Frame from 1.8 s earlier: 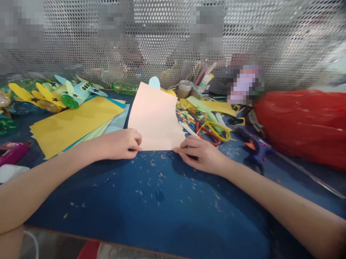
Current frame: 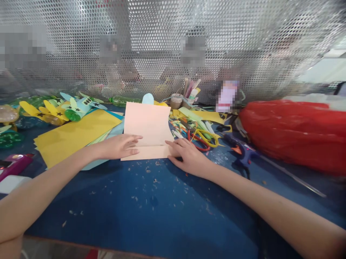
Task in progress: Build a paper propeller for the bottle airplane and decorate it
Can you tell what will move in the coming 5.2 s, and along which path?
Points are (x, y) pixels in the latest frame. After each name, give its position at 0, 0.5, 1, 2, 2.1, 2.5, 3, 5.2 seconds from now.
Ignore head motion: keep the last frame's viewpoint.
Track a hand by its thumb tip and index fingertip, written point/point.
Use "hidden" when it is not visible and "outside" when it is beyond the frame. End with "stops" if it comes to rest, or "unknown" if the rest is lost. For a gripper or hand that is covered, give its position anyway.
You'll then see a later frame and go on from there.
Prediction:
peach paper sheet: (148, 130) (140, 142) (188, 92) (140, 128) (140, 126) (133, 117) (123, 113) (126, 119)
left hand: (139, 151)/(143, 138) (100, 111)/(123, 108) (145, 150)/(152, 133) unknown
right hand: (169, 155)/(165, 144) (191, 136)/(193, 134) (185, 133)/(185, 131) (182, 136)/(184, 139) (184, 133)/(185, 138) (189, 129)/(189, 130) (197, 137)/(203, 137) unknown

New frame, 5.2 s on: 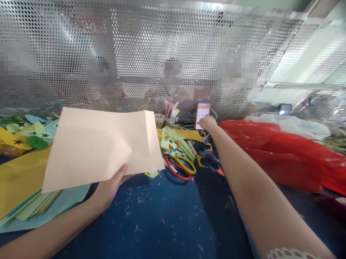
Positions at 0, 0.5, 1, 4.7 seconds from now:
peach paper sheet: (103, 147) (103, 145) (100, 141) (123, 138)
red and yellow scissors: (176, 162) (176, 165) (192, 154) hidden
left hand: (127, 162)/(126, 152) (126, 163)/(126, 152) (124, 158)/(124, 147) (128, 154)/(133, 147)

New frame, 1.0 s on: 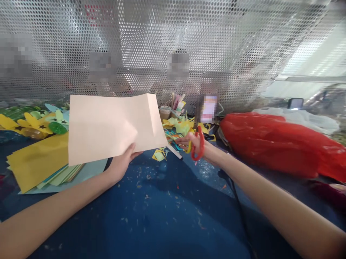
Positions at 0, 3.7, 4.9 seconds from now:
peach paper sheet: (115, 126) (136, 124) (137, 143)
red and yellow scissors: (197, 137) hidden (185, 153)
left hand: (135, 141)/(135, 133) (140, 136)/(144, 133) (134, 99)/(143, 87)

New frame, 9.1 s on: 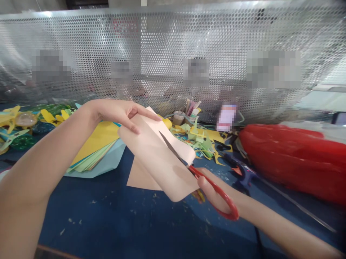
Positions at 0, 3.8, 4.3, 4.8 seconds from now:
peach paper sheet: (157, 158) (159, 165) stops
left hand: (142, 133)/(160, 121) (152, 144)/(172, 129) (155, 148)/(173, 135) (156, 151)/(175, 135)

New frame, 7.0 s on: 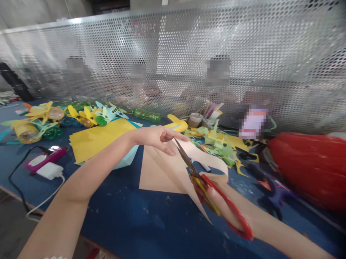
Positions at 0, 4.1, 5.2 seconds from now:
peach paper sheet: (165, 170) (158, 175) (128, 117)
peach paper strip: (204, 158) (186, 153) (206, 154)
red and yellow scissors: (200, 180) (227, 152) hidden
left hand: (173, 158)/(189, 143) (166, 134)/(173, 128) (104, 99)/(107, 95)
right hand: (206, 185)/(204, 201) (217, 152)/(231, 164) (203, 154)/(203, 155)

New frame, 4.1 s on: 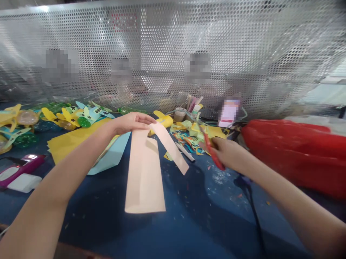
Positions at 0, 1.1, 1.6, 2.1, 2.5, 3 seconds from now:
peach paper sheet: (145, 171) (113, 116) (99, 135) (93, 134) stops
peach paper strip: (171, 147) (190, 146) (186, 150) (205, 132) (201, 123) (207, 65)
red and yellow scissors: (207, 142) hidden hidden (203, 155) stops
yellow bottle airplane with blue wings: (163, 122) (163, 122) (163, 122) (158, 124) (151, 115) (167, 121)
left hand: (151, 130)/(157, 124) (84, 99)/(88, 94) (101, 104)/(101, 100) (139, 132)/(140, 126) (134, 105)/(136, 104) (148, 83)/(154, 87)
right hand: (199, 143)/(212, 152) (188, 146)/(188, 147) (187, 150)/(187, 149) (201, 136)/(202, 137) (200, 127)/(202, 127) (211, 75)/(206, 71)

